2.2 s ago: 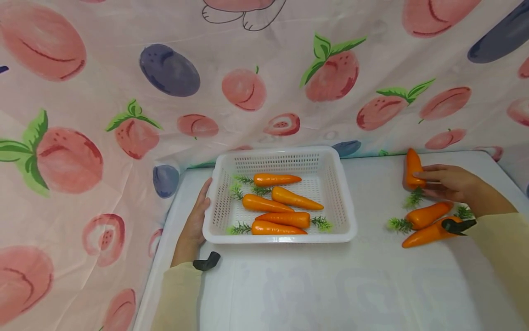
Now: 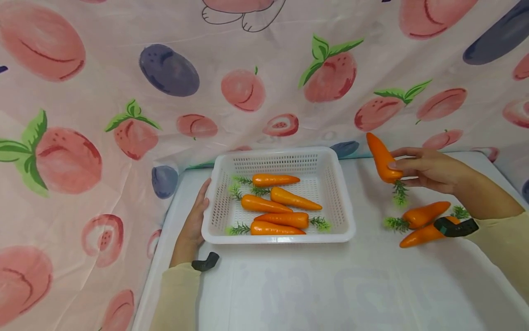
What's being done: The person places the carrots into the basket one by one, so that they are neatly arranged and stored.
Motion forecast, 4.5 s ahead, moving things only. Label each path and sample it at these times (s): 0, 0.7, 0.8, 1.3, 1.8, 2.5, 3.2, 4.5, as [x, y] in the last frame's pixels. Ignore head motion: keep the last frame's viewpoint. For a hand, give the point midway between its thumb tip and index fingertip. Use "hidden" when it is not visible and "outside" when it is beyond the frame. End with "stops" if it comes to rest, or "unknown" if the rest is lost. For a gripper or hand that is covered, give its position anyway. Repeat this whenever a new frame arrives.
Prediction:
orange toy carrot: [384, 160] [366, 162] [364, 162] [348, 165] [333, 165] [319, 164] [310, 163] [296, 164]
right hand: [389, 160] [373, 162] [370, 162] [354, 166] [339, 166] [327, 166] [316, 166] [303, 167]

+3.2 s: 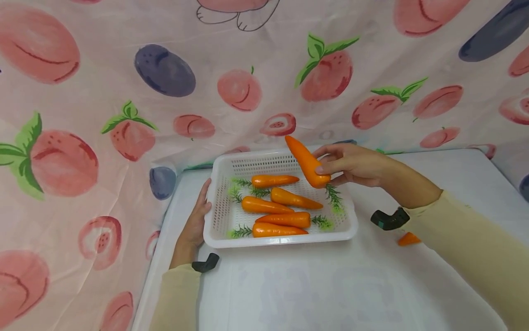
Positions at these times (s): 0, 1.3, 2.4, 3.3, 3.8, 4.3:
orange toy carrot: [308, 163] [294, 164] [262, 201] stops
right hand: [314, 165] [301, 166] [302, 169] [357, 159] [396, 175] [407, 198]

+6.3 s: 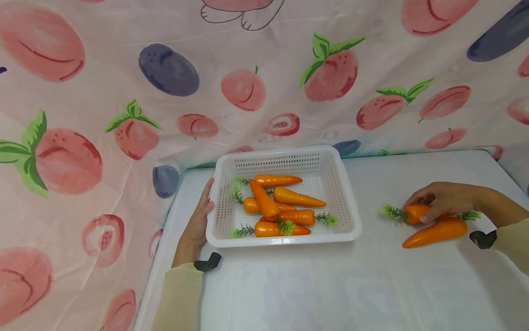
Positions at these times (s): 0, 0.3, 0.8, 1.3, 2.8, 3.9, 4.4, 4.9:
orange toy carrot: [426, 213] [424, 209] [421, 201] [410, 195] [369, 170] [328, 173] [320, 171] [313, 171]
right hand: [411, 213] [409, 209] [403, 200] [392, 193] [350, 155] [317, 150] [314, 146] [306, 148]

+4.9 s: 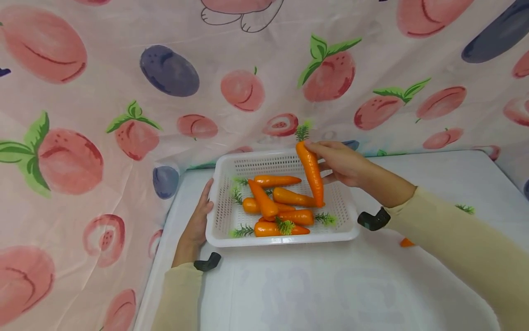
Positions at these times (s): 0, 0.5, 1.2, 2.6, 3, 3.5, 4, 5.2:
orange toy carrot: [312, 171] [307, 172] [307, 173] [279, 203] stops
orange toy carrot: [407, 243] [407, 243] [407, 243] [407, 243] [407, 243] [407, 243] [407, 243] [430, 220]
right hand: [305, 148] [300, 149] [299, 150] [335, 155] [364, 172] [402, 199] [423, 217] [431, 227]

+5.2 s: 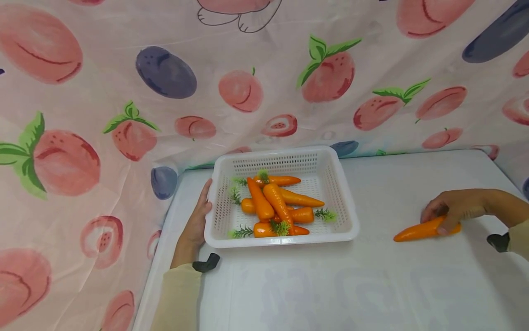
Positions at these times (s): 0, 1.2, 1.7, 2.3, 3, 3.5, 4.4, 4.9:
orange toy carrot: [429, 229] [416, 208] [411, 194] [396, 184] [372, 176] [350, 173] [314, 168] [300, 165]
right hand: [429, 228] [420, 206] [413, 192] [400, 180] [376, 174] [354, 173] [319, 169] [306, 166]

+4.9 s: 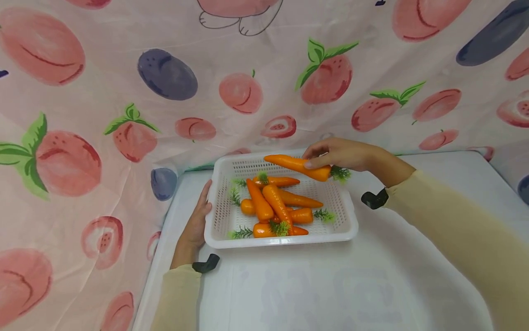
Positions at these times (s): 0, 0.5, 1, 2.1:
orange toy carrot: [299, 165] [289, 162] [288, 160] [299, 196]
right hand: [305, 166] [295, 162] [294, 162] unknown

